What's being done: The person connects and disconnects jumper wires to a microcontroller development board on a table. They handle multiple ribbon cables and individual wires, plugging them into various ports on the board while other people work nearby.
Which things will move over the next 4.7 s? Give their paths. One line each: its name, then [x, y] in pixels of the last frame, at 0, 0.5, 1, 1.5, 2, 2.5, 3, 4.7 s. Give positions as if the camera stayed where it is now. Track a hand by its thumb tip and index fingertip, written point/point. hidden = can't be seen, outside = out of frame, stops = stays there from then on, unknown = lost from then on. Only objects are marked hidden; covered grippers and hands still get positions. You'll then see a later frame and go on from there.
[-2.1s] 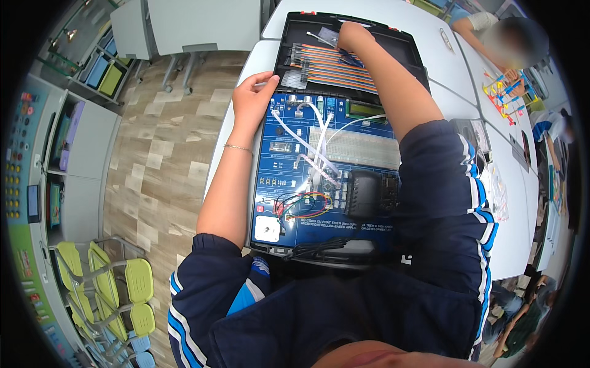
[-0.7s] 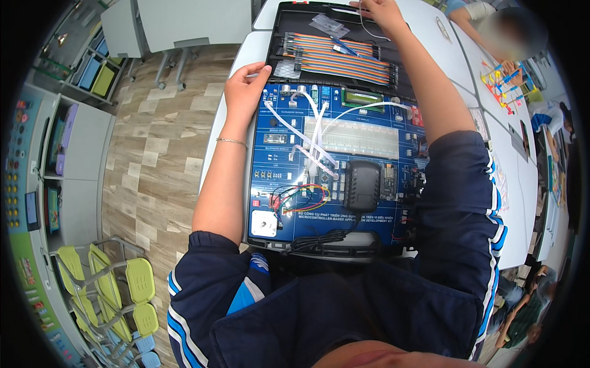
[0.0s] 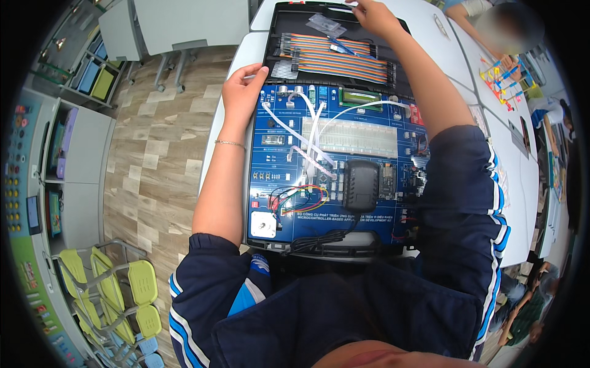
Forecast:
wide rainbow jumper wire ribbon: [342, 63] [342, 63] [342, 63] [342, 63] [342, 63] [348, 71] [360, 60] [374, 52]
white flat cable: [350, 6] [338, 10] [363, 33] [369, 36] [340, 25] hidden hidden hidden
right hand: [353, 10]/[349, 2] [346, 12]/[344, 9] [359, 37]/[360, 15] [403, 63]/[409, 57] [390, 33]/[391, 27] [374, 70]/[385, 64] [384, 50]/[374, 51] [412, 51]/[397, 45]

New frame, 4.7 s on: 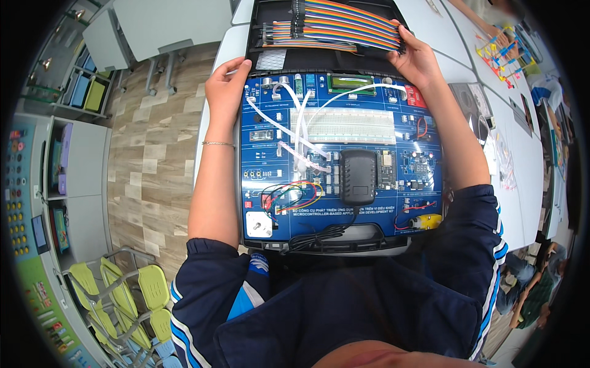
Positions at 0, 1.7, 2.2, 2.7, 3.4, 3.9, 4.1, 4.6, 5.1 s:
wide rainbow jumper wire ribbon: [350, 24] [347, 27] [346, 23] [313, 32] [309, 16] [319, 24] [326, 26] [321, 26] [319, 45]
right hand: [403, 27]/[387, 22] [405, 24]/[398, 26] [394, 20]/[396, 25] [328, 43]/[329, 41] [335, 11]/[332, 12] [344, 25]/[334, 20] [347, 27]/[336, 22] [343, 26]/[334, 22] [354, 26]/[352, 17]

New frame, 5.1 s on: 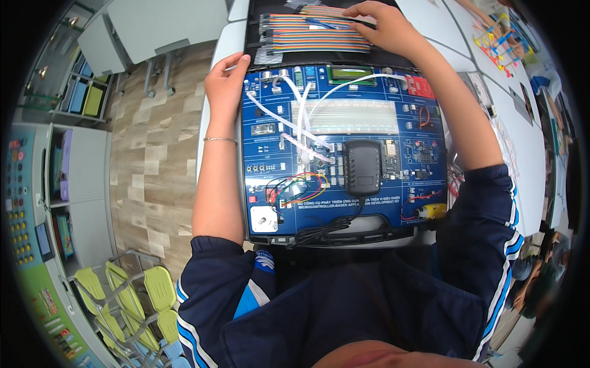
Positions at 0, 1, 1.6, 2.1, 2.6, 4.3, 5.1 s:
right hand: [353, 20]/[350, 11] [402, 83]/[401, 74] stops

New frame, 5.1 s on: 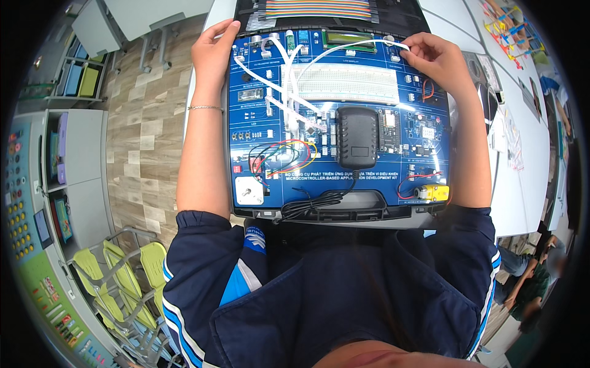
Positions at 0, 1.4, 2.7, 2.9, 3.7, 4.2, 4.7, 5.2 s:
wide rainbow jumper wire ribbon: [317, 8] [317, 8] [317, 8] [317, 8] [317, 8] [303, 3] outside [277, 31]
short white flat connector cable: [289, 112] [304, 99] [295, 108] [294, 103] [289, 113] stops
left hand: [237, 23]/[233, 19] [242, 22]/[237, 19] [240, 19]/[237, 18] [240, 20]/[237, 19] [242, 23]/[236, 20] [243, 23]/[239, 21] [239, 4]/outside [293, 27]/[299, 28]
right hand: [404, 55]/[403, 46] [340, 131]/[340, 123] [338, 129]/[344, 125] [338, 126]/[342, 123] [352, 23]/[353, 18] [330, 10]/[330, 3] outside [352, 85]/[346, 73]

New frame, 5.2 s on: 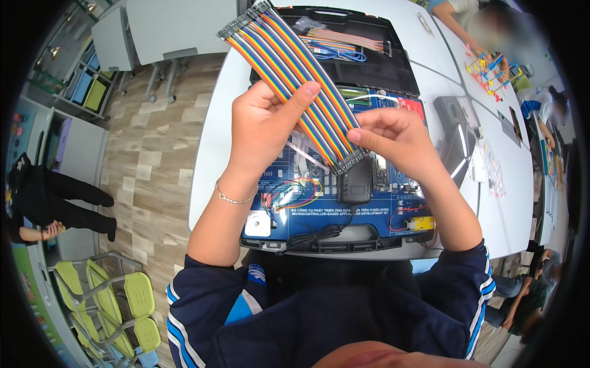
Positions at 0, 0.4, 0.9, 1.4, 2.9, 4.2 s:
wide rainbow jumper wire ribbon: [297, 85] [321, 89] [326, 87] [331, 87] [355, 97] [359, 86]
left hand: [311, 83]/[312, 83] [293, 78]/[296, 73] [301, 84]/[295, 76] [300, 88]/[294, 77] [269, 80]/[262, 66] [273, 75]/[265, 62]
right hand: [351, 133]/[345, 123] [392, 107]/[384, 102] [396, 104]/[389, 97] [396, 104]/[390, 96] [402, 118]/[422, 100] [419, 89]/[416, 74]

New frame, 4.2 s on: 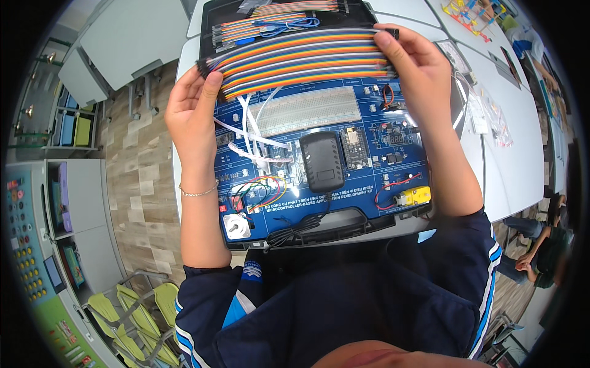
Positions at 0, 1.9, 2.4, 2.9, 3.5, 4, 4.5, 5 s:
wide rainbow jumper wire ribbon: [300, 59] hidden [540, 295] [547, 280] hidden [549, 282] [547, 276] hidden
left hand: [213, 75]/[205, 63] [191, 80]/[180, 67] [193, 78]/[187, 64] [188, 71]/[197, 66] [185, 72]/[192, 63] [189, 75]/[190, 65] [183, 75]/[187, 64] [193, 80]/[188, 65]

